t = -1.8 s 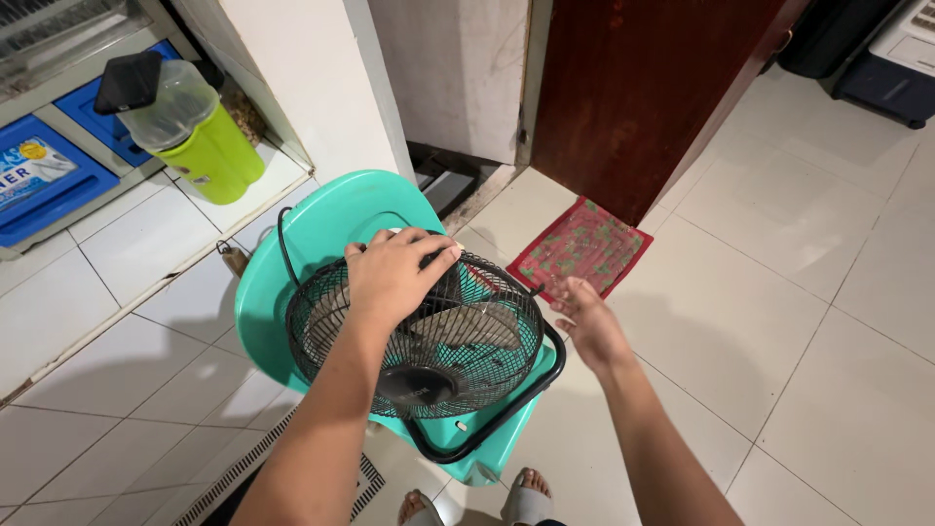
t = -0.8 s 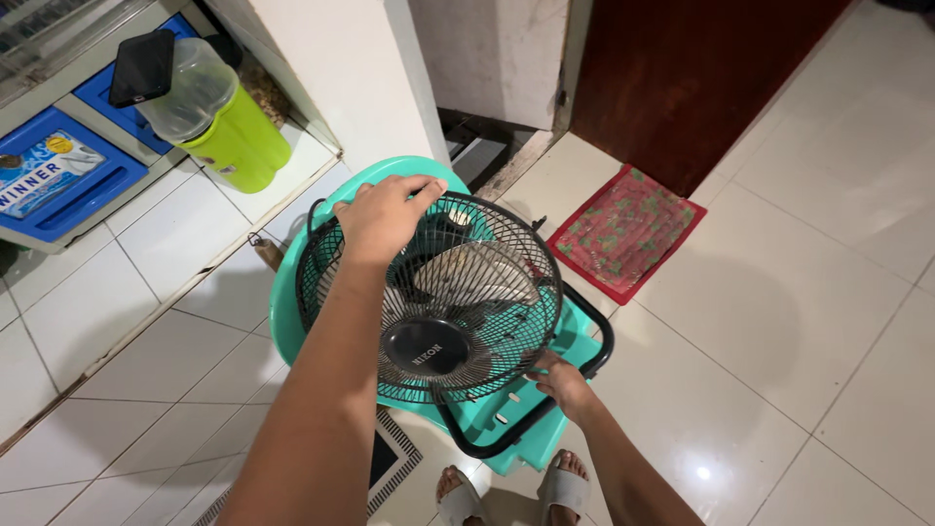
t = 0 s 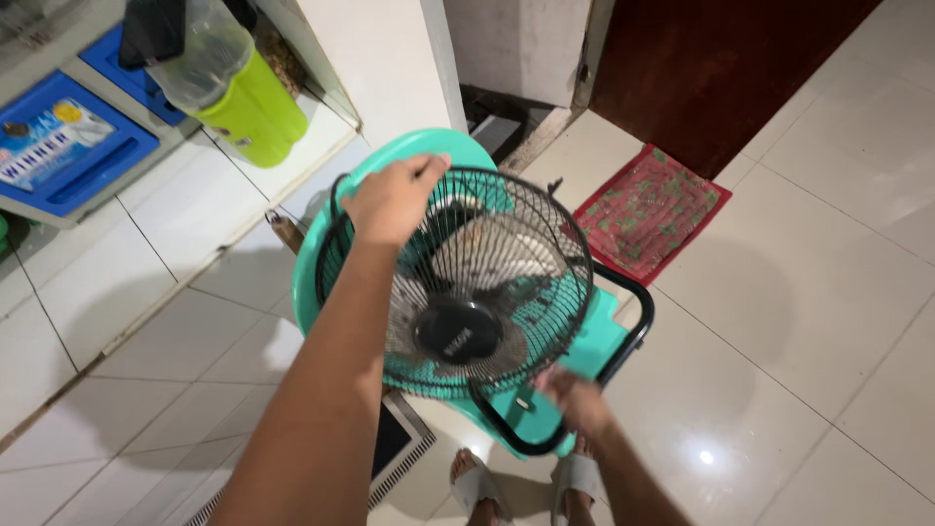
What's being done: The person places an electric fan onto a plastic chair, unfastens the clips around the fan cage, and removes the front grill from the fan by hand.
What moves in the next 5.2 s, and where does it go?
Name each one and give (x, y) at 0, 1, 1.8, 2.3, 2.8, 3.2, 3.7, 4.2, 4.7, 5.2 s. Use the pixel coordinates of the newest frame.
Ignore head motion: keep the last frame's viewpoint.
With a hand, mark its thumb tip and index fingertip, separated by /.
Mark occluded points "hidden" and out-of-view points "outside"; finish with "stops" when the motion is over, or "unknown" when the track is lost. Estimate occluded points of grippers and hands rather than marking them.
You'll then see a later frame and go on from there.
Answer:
black electric fan with stand: (459, 286) (460, 294) (503, 290) (511, 325) (509, 307) (511, 307) (510, 325) (515, 321) (537, 304) (533, 289)
round black wire front grill: (456, 301) (463, 307) (528, 298) (533, 333) (537, 312) (537, 307) (536, 324) (540, 325) (556, 309) (552, 296)
left hand: (448, 160)/(439, 168) (341, 253)/(320, 243) (474, 227)/(436, 209) (489, 239)/(459, 214) (404, 337)/(413, 342) (417, 346)/(430, 368) (402, 318)/(403, 344) (434, 279)/(419, 265) (432, 281)/(430, 271) (520, 325)/(423, 260)
right hand: (556, 365)/(549, 364) (547, 299)/(598, 250) (628, 297)/(629, 277) (606, 262)/(615, 202) (533, 219)/(519, 180) (541, 210)/(522, 175) (548, 207)/(527, 175) (570, 218)/(581, 171) (638, 265)/(666, 255) (658, 253)/(629, 262)

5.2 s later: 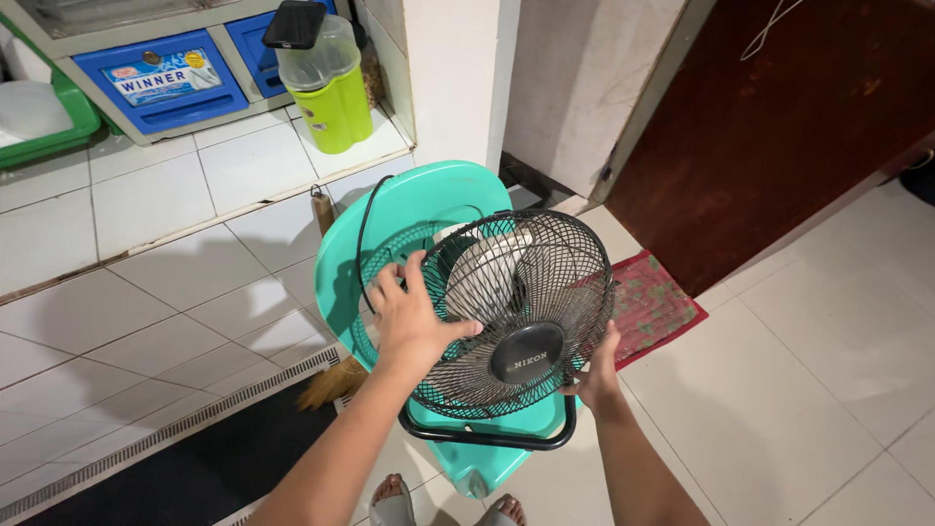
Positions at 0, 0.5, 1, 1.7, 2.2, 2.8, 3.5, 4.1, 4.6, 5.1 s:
black electric fan with stand: (500, 317) (504, 320) (499, 326) (492, 334) (489, 337) (472, 330) (463, 314) (485, 314) (497, 314) (497, 318)
round black wire front grill: (514, 327) (516, 329) (517, 337) (512, 344) (513, 347) (498, 331) (494, 319) (513, 323) (524, 324) (524, 330)
left hand: (478, 331)/(418, 254) (476, 332)/(419, 253) (480, 337)/(422, 262) (483, 345)/(431, 264) (484, 346)/(441, 260) (384, 322)/(394, 297) (372, 365)/(386, 295) stops
right hand: (613, 323)/(592, 329) (616, 326)/(596, 339) (614, 319)/(619, 314) (502, 220)/(522, 222) (497, 224)/(510, 224) (402, 382)/(395, 354) (420, 424)/(427, 406) (489, 416)/(479, 407) (518, 423)/(511, 408) (524, 426)/(533, 411)

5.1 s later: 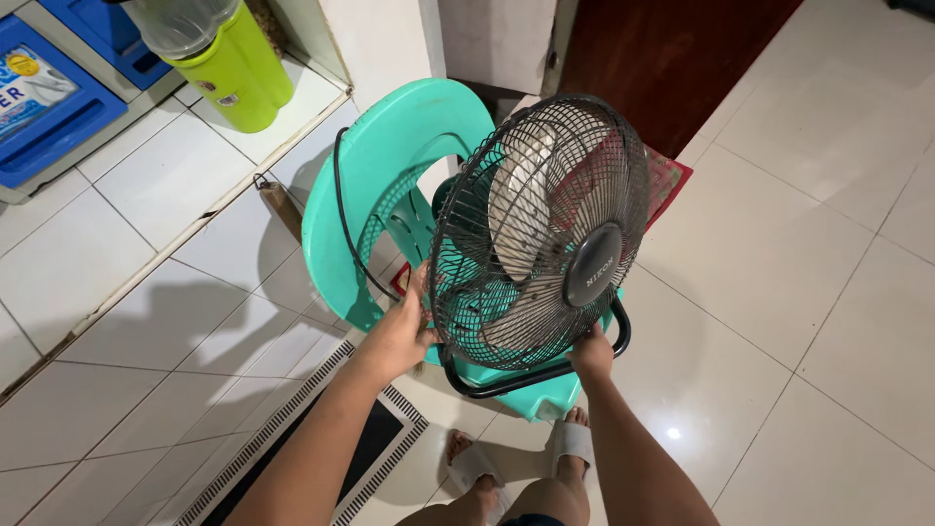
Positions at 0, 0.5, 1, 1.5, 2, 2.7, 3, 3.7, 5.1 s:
black electric fan with stand: (529, 240) (529, 236) (525, 242) (522, 240) (513, 234) (515, 232) (520, 231) (512, 231) (507, 229)
round black wire front grill: (561, 243) (562, 238) (560, 242) (558, 238) (549, 231) (552, 232) (559, 228) (551, 227) (544, 227)
left hand: (438, 334)/(419, 253) (439, 336)/(428, 266) (431, 322)/(429, 279) (436, 315)/(436, 276) (435, 295)/(437, 274) (435, 320)/(432, 298) (453, 333)/(455, 334) (432, 317)/(432, 275) (449, 315)/(447, 290)
right hand: (578, 334)/(580, 318) (596, 318)/(563, 312) (457, 357)/(436, 318) (475, 335)/(435, 301) (480, 320)/(431, 281) (488, 361)/(439, 332) (460, 354)/(439, 313) (455, 341)/(446, 320) (466, 347)/(464, 295)

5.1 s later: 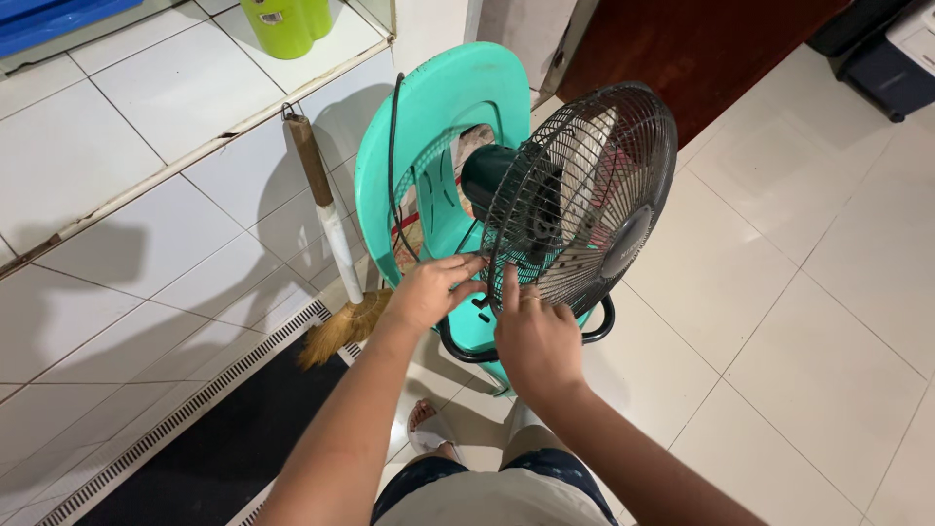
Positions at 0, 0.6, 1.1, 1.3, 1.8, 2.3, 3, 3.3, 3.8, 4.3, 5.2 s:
black electric fan with stand: (561, 207) (562, 209) (559, 215) (561, 207) (579, 198) (546, 226) (551, 222) (553, 223) (561, 221) (568, 212) (555, 206)
round black wire front grill: (599, 210) (601, 212) (601, 216) (601, 208) (612, 204) (573, 231) (571, 236) (569, 237) (568, 245) (572, 235) (549, 231)
left hand: (483, 285)/(484, 261) (466, 276)/(481, 263) (468, 279)/(479, 260) (463, 265)/(461, 254) (578, 98)/(569, 68) (605, 75)/(596, 65) (610, 88)/(602, 84) (594, 79)/(603, 98) (601, 84)/(595, 108) (633, 101)/(604, 91) (644, 223)/(621, 232)
right hand: (507, 317)/(513, 265) (530, 302)/(533, 300) (511, 298)/(517, 278) (503, 322)/(499, 302) (657, 160)/(672, 136) (646, 172)/(628, 169) (624, 162)/(611, 170) (646, 162)/(631, 170) (663, 174)/(645, 186) (678, 182)/(676, 196) (670, 228)/(670, 234)

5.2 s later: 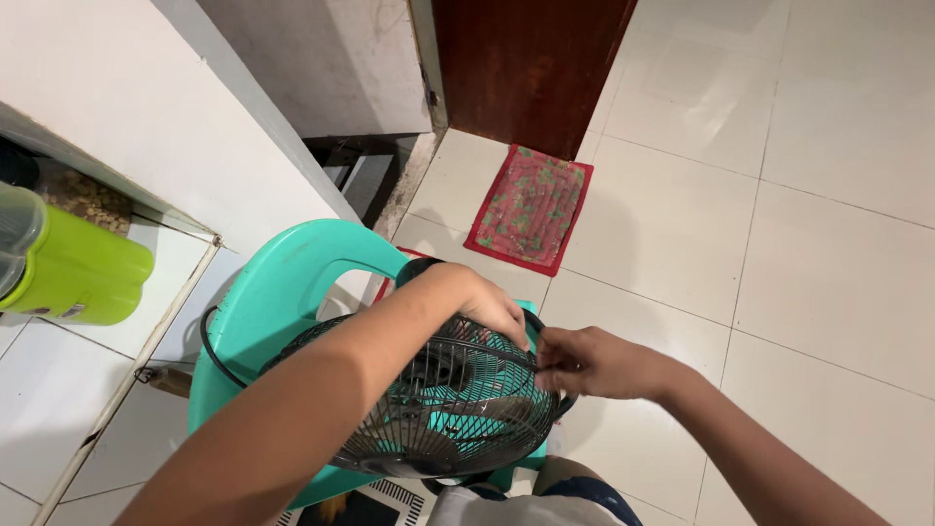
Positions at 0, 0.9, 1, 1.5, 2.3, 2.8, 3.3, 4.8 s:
black electric fan with stand: (424, 389) (418, 387) (419, 387) (432, 385) (413, 378) (419, 377) (419, 372) (432, 365)
round black wire front grill: (427, 424) (410, 421) (410, 422) (414, 417) (400, 403) (412, 397) (411, 393) (417, 385)
left hand: (523, 355)/(516, 345) (523, 367)/(508, 346) (526, 366)/(506, 350) (513, 310)/(525, 289) (300, 298)/(297, 288) (333, 266)/(310, 293) (330, 265)/(307, 281) (537, 457)/(574, 433)
right hand: (538, 382)/(546, 374) (535, 398)/(545, 390) (537, 396)/(552, 395) (535, 382)/(554, 373) (531, 356)/(546, 351) (541, 336)/(553, 334) (537, 327)/(548, 325) (557, 411)/(550, 391)

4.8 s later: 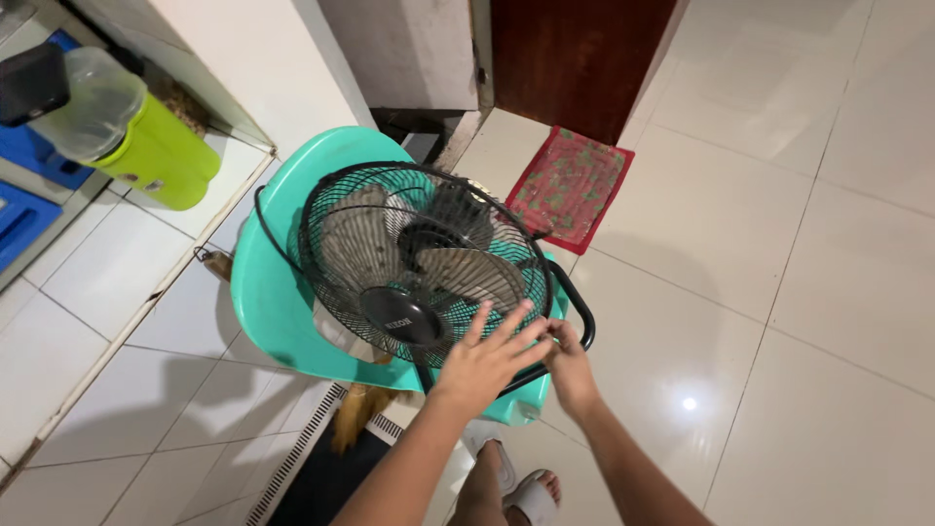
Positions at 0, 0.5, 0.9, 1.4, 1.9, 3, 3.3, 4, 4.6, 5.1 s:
black electric fan with stand: (430, 272) (420, 268) (418, 258) (409, 244) (403, 234) (396, 237) (403, 237) (411, 236) (415, 249) (417, 250)
round black wire front grill: (413, 286) (402, 284) (400, 273) (397, 253) (396, 227) (397, 228) (409, 226) (413, 221) (415, 219) (419, 185)
left hand: (512, 358)/(546, 335) (493, 366)/(535, 340) (487, 358)/(509, 338) (488, 333)/(511, 312) (498, 290)/(497, 270) (478, 316)/(502, 286) (511, 341)/(508, 337) (506, 321)/(506, 318) (482, 326)/(467, 328) (401, 326)/(350, 335)
right hand: (544, 340)/(540, 322) (538, 343)/(538, 320) (531, 325)/(529, 313) (539, 345)/(536, 338) (501, 312)/(497, 304) (500, 309)/(501, 306) (510, 299)/(513, 309) (523, 297)/(524, 309) (540, 279)/(534, 295) (549, 225)/(543, 217)

